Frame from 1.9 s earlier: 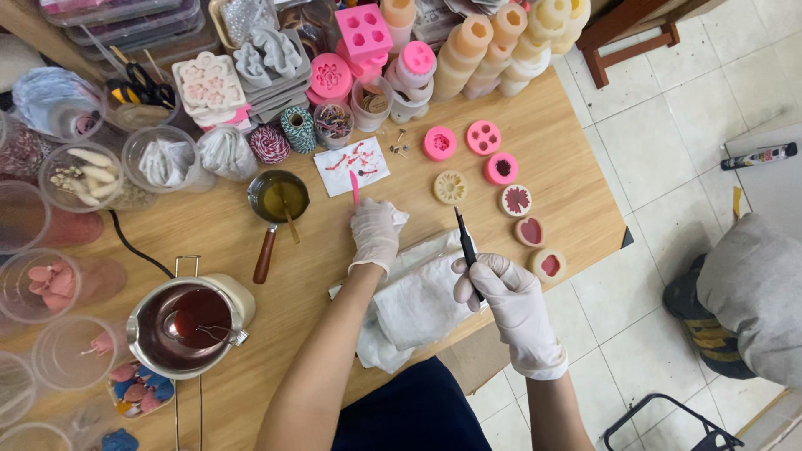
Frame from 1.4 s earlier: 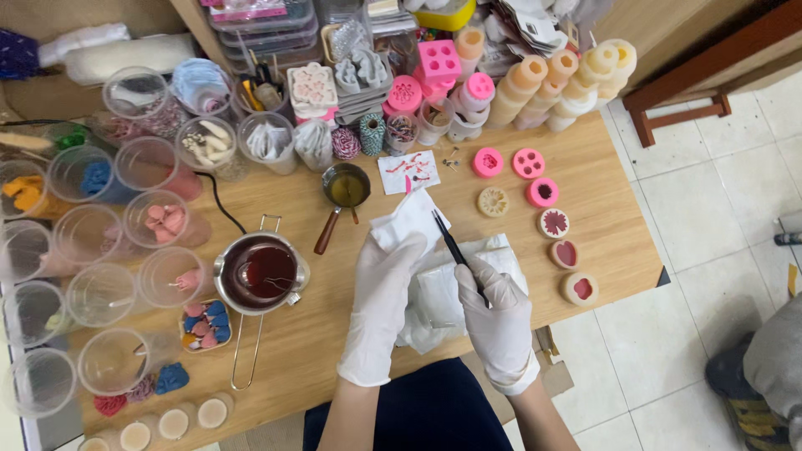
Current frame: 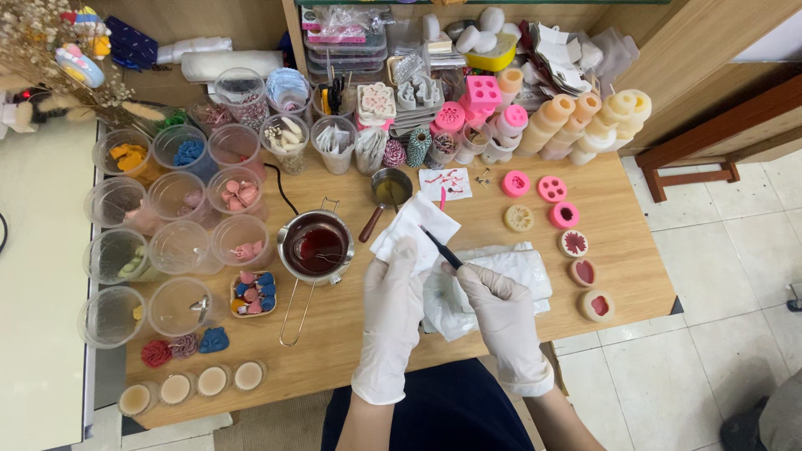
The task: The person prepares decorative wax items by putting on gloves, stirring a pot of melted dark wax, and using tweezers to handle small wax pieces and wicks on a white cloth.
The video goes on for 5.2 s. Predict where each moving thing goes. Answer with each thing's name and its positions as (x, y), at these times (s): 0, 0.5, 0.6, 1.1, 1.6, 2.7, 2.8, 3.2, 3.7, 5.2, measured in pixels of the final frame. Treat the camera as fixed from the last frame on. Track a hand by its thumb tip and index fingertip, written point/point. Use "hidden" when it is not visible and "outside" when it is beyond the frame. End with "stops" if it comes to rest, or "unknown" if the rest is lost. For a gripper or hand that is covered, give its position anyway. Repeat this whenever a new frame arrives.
black tweezers: (449, 256) (470, 264) (465, 267) (453, 269) (446, 270) (446, 276) (448, 277) (443, 275) (444, 274) (243, 202)
small folded white tissue: (416, 232) (394, 228) (393, 226) (397, 226) (406, 229) (424, 231) (425, 232) (414, 231) (408, 233) (161, 290)
left hand: (407, 243)/(414, 226) (380, 237)/(387, 221) (379, 236)/(386, 221) (382, 238)/(389, 225) (390, 239)/(395, 225) (417, 250)/(420, 234) (412, 246)/(419, 231) (397, 243)/(403, 231) (392, 244)/(395, 229) (125, 322)/(125, 299)
right hand: (464, 275)/(453, 274) (484, 286)/(482, 269) (481, 286)/(476, 278) (473, 289)/(465, 284) (467, 289)/(456, 287) (452, 281)/(450, 299) (452, 281)/(452, 301) (451, 282)/(442, 298) (453, 282)/(449, 297) (224, 214)/(216, 199)

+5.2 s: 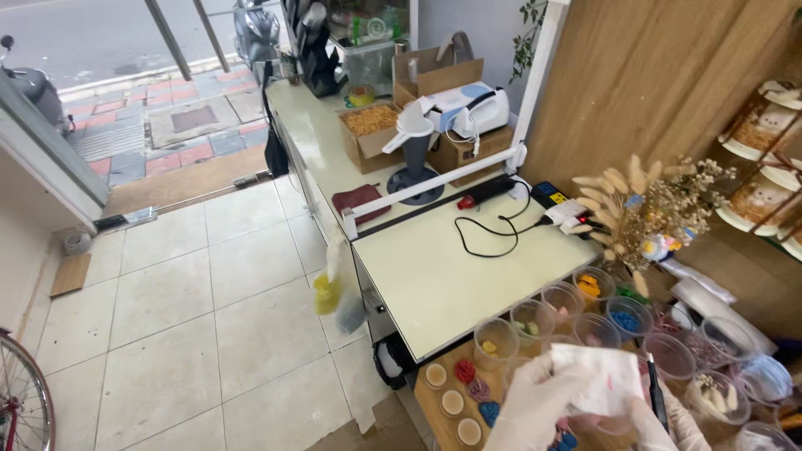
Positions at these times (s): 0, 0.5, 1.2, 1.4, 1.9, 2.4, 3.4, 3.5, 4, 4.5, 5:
black tweezers: (657, 395) outside outside outside outside outside hidden hidden hidden outside outside
small folded white tissue: (598, 380) outside outside outside outside outside stops
left hand: (579, 372)/(586, 362) outside outside outside outside outside outside outside outside outside outside
right hand: (636, 383)/(640, 370) outside outside outside outside outside outside outside outside outside outside

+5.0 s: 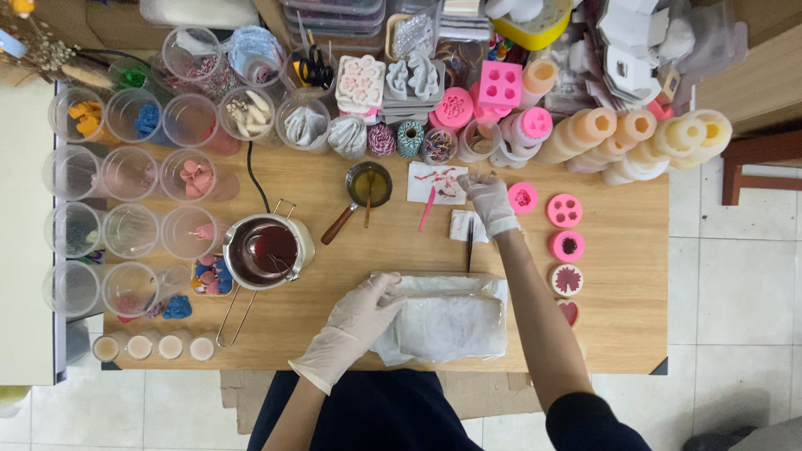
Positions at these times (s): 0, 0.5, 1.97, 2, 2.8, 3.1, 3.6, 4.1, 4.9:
steel melting pot with wire handle: (264, 251) (264, 251) (279, 241) stops
small metal spoon: (278, 262) (278, 262) (285, 234) (283, 233) (277, 238) (290, 236) (281, 240) (271, 242) (272, 243)
left hand: (403, 302)/(396, 282) (396, 365)/(383, 348) (242, 335)/(217, 305) (241, 334)/(222, 304) stops
right hand: (459, 178)/(460, 180) (312, 245)/(312, 244) (260, 247)/(270, 237) (257, 247)/(266, 236) (258, 253)/(259, 246) (268, 248)/(267, 246) (260, 252)/(261, 248) (254, 256)/(252, 252) (269, 285)/(246, 274)

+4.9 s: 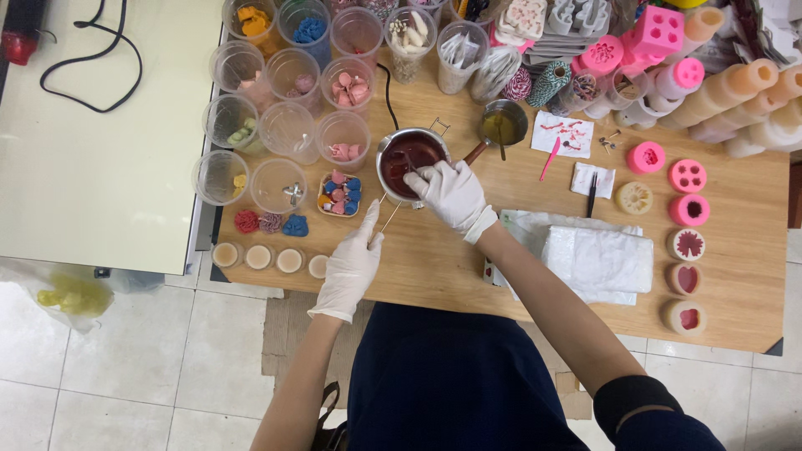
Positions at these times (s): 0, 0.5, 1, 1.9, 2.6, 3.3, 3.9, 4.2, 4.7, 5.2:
left hand: (379, 238)/(373, 200) (382, 239)/(375, 200) (382, 239)/(375, 200) (383, 238)/(376, 200) (382, 238)/(374, 200) (379, 239)/(372, 201) (382, 233)/(376, 197) (384, 233)/(377, 199) (390, 225)/(383, 194) (391, 224)/(383, 193)
right hand: (422, 191)/(407, 174) (425, 186)/(412, 166) (426, 188)/(410, 168) (430, 188)/(412, 174) (434, 193)/(407, 188) (434, 188)/(406, 185) (429, 156)/(410, 152) (420, 142)/(416, 131) (424, 146)/(418, 139) (422, 145)/(433, 136)

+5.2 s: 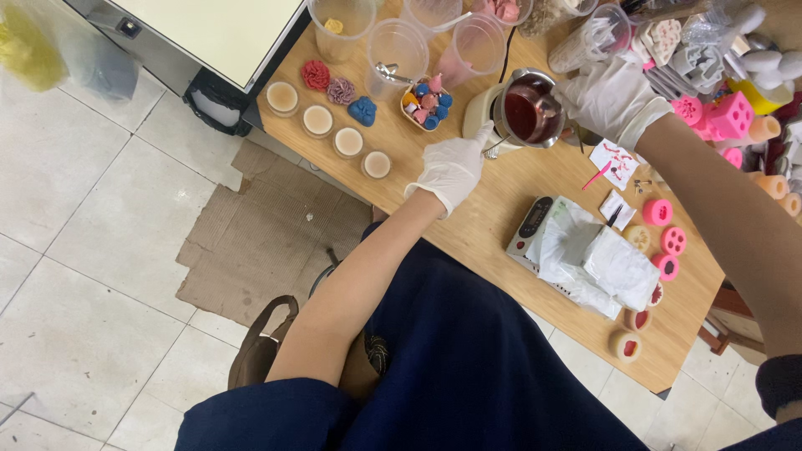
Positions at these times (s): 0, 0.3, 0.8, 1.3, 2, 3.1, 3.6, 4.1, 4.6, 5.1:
small metal spoon: (549, 104) (541, 110) (541, 109) (535, 93) (539, 100) (542, 98) (539, 108) (531, 117) (545, 105) (550, 86)
left hand: (480, 153)/(488, 120) (478, 155)/(487, 121) (476, 158)/(486, 122) (476, 166)/(489, 125) (480, 174)/(493, 129) (487, 177)/(494, 130) stops
right hand: (560, 93)/(572, 91) (563, 99)/(563, 93) (552, 106)/(551, 93) (554, 97)/(553, 84) (555, 106)/(552, 86) (550, 101)/(555, 85) (540, 89)/(553, 84) (543, 83)/(549, 84) (560, 96)/(566, 81) (566, 83)/(567, 75)

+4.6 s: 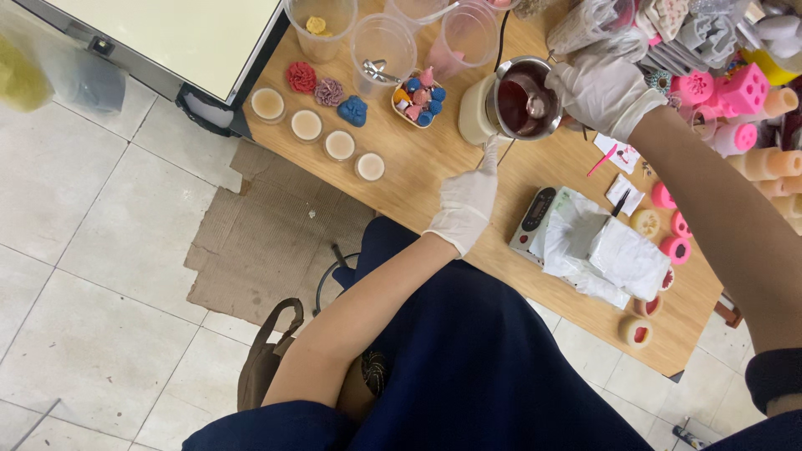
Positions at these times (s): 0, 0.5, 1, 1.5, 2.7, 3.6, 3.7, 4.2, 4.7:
small metal spoon: (540, 101) (544, 83) (558, 87) (550, 81) (544, 102) (544, 90) (544, 83) (540, 86) (540, 102)
right hand: (556, 91)/(562, 75) (561, 80)/(562, 70) (574, 81)/(574, 67) (576, 93)/(569, 77) (553, 94)/(563, 88) (558, 84)/(566, 87) (558, 84)/(564, 86) (565, 105)/(561, 88) (557, 106)/(555, 94)

